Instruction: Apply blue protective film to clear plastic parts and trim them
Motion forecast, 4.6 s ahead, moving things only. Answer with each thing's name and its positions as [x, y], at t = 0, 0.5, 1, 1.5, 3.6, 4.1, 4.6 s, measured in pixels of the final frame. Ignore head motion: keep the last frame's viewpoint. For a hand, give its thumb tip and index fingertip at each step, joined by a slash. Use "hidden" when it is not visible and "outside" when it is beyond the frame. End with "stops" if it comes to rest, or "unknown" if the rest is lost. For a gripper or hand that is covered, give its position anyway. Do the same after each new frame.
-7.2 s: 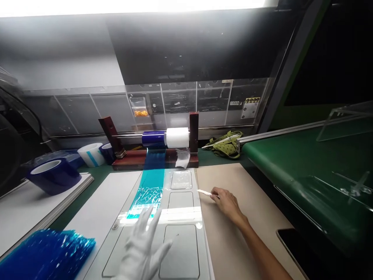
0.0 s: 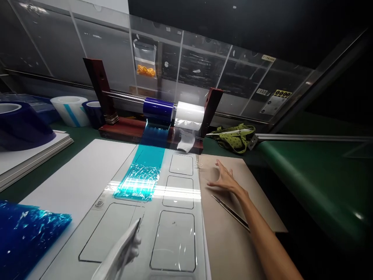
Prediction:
slim metal utility knife: [230, 212] [220, 205] outside outside [247, 242] stops
clear plastic part: hidden outside outside outside [176, 241] stops
clear plastic part: [210, 167] [210, 173] [210, 173] [210, 173] [210, 173] [210, 173] [217, 178]
small clear plastic sprue: [200, 165] [199, 165] [199, 165] [199, 165] [199, 165] [199, 165] [209, 163]
right hand: [208, 182]/[217, 158] [225, 209]/[225, 216] unknown

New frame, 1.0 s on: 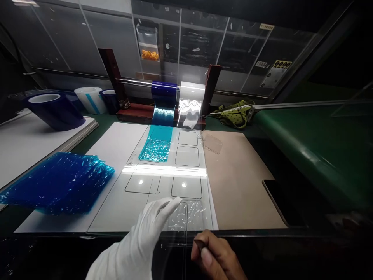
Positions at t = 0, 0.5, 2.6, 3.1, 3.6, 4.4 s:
slim metal utility knife: [199, 244] [201, 249] [242, 193] stops
clear plastic part: [173, 247] [185, 245] [187, 184] stops
clear plastic part: [212, 143] [212, 143] [212, 143] [212, 143] [217, 143] [202, 210]
small clear plastic sprue: [202, 138] [202, 138] [202, 138] [202, 138] [210, 133] [220, 203]
left hand: [161, 223]/[178, 195] [174, 232]/[195, 204] unknown
right hand: [195, 252]/[186, 258] [210, 276]/[207, 266] [190, 191]/[189, 161] [209, 144]/[211, 137] [212, 125]/[209, 131] [234, 195]/[222, 204]

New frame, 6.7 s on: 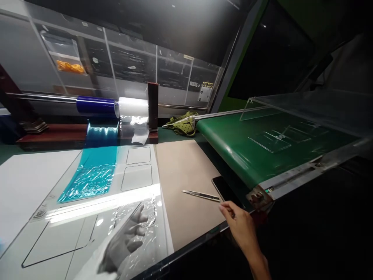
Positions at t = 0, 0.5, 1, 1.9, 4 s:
slim metal utility knife: [201, 195] [194, 190] [163, 258] hidden hidden
clear plastic part: hidden [150, 239] [144, 257] [151, 263] [156, 188]
right hand: [220, 203]/[219, 205] [191, 195]/[184, 195] outside unknown

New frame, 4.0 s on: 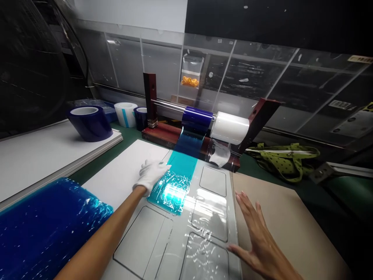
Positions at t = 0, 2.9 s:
plastic part covered in blue film: [170, 192] outside
blue protective film roll with trailing strip: [197, 121] [195, 128]
left hand: [169, 166]/[162, 163] outside
right hand: [229, 236]/[239, 199] outside

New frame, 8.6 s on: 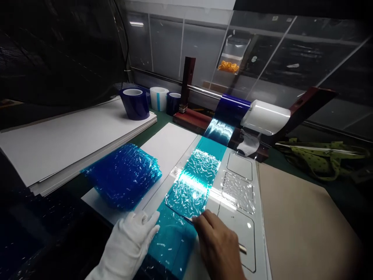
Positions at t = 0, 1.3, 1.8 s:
slim metal utility knife: [219, 236] hidden [350, 261]
plastic part covered in blue film: [171, 241] hidden [292, 216]

